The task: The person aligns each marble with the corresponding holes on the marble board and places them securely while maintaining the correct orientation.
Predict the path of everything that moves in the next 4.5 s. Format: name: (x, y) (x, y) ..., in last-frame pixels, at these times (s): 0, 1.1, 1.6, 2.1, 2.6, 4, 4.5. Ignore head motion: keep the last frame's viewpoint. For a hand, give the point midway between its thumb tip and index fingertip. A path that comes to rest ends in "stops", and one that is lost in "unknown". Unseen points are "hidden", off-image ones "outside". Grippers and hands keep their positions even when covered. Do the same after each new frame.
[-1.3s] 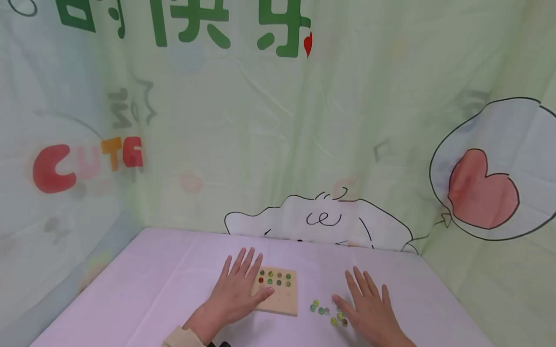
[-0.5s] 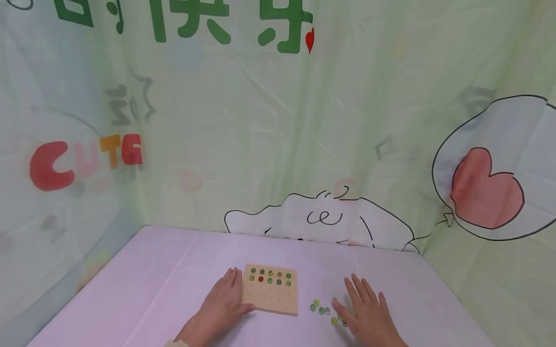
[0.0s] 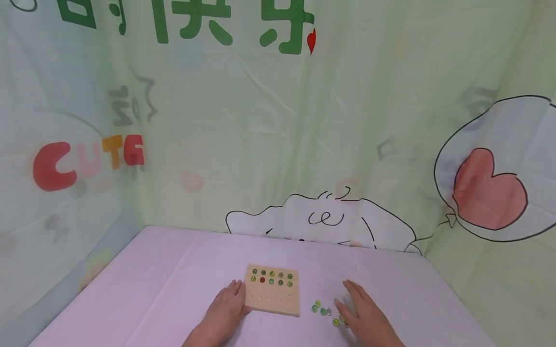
right hand: (350, 292) (350, 297) (346, 296) (346, 296) (348, 294) (337, 287) (323, 286)

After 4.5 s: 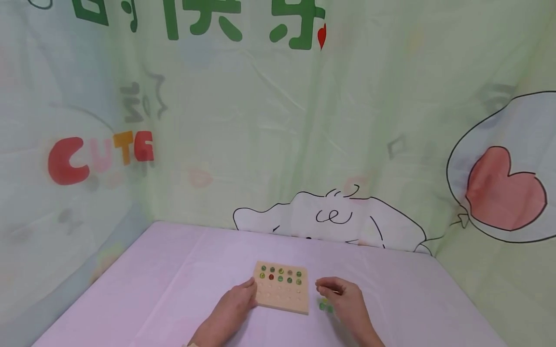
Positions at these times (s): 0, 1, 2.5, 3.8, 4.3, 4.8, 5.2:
right hand: (331, 284) (292, 281) (273, 278) (275, 278) (284, 276) (297, 276) (310, 276)

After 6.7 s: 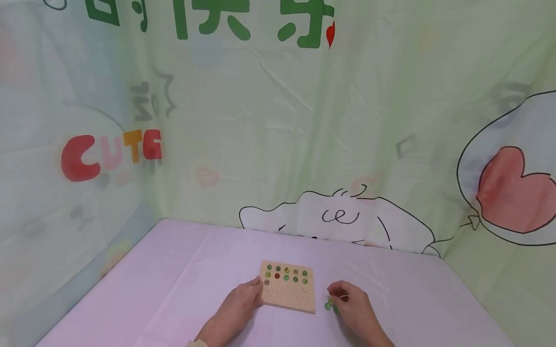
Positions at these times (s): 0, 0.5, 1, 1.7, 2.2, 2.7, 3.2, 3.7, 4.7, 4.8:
right hand: (343, 294) (342, 296) (341, 295) (342, 294) (343, 290) (341, 285) (338, 285) (326, 284) (307, 283) (305, 282)

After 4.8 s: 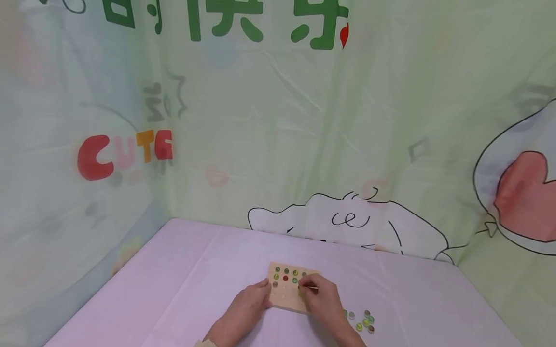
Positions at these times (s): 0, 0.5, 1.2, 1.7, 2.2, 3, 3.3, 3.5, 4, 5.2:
right hand: (314, 285) (305, 284) (298, 283) (296, 282) (298, 283) (317, 280) (327, 282) (337, 286) (349, 294) (346, 308)

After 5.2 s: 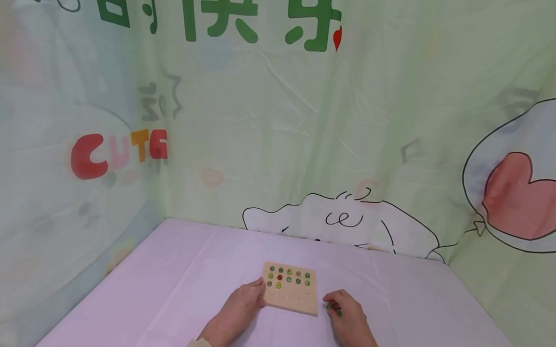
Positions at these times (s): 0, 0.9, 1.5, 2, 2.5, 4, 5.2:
green glass marble: (329, 307) hidden hidden hidden hidden hidden (288, 287)
right hand: (339, 306) (342, 302) (340, 296) (334, 288) (326, 284) (302, 282) (307, 280)

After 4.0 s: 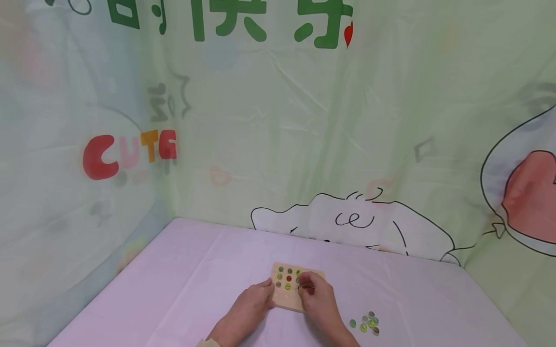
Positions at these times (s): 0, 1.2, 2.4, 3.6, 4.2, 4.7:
right hand: (311, 284) (316, 282) (344, 290) (363, 304) (362, 316) (362, 318)

